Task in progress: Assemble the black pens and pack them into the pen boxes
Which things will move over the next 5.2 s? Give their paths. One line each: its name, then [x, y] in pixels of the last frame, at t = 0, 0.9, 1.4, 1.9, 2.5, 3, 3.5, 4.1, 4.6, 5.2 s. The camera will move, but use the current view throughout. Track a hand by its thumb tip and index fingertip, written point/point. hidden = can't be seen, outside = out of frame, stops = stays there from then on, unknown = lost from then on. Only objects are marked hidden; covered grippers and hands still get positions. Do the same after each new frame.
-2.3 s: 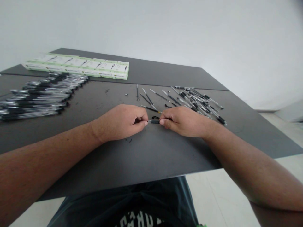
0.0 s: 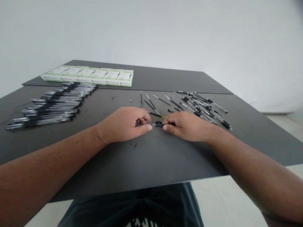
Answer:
black-grip pen: [160, 125] [161, 125] [163, 117] [161, 120] [159, 123] stops
small silver pen tip cone: [131, 101] [130, 103] [138, 110] [153, 120] [154, 122] stops
left hand: [149, 126]/[147, 124] [130, 104]/[132, 105] [147, 115]/[154, 111] [151, 120]/[159, 115] [153, 123]/[159, 121] [152, 123]/[155, 118] [152, 122]/[152, 122] [151, 122]/[151, 124] stops
right hand: [163, 128]/[165, 131] [165, 128]/[165, 129] [166, 119]/[166, 121] [166, 124]/[166, 126] [162, 126]/[162, 127] [164, 126]/[163, 126] [165, 124]/[163, 125] [164, 124]/[164, 127] [164, 126]/[167, 130] [164, 127]/[167, 128]

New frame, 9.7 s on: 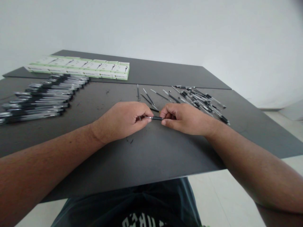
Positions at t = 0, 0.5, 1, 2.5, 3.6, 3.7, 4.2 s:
right hand: [163, 123]/[161, 120] [162, 121]/[163, 125] [163, 123]/[160, 121] [163, 123]/[153, 115] [163, 123]/[162, 121] stops

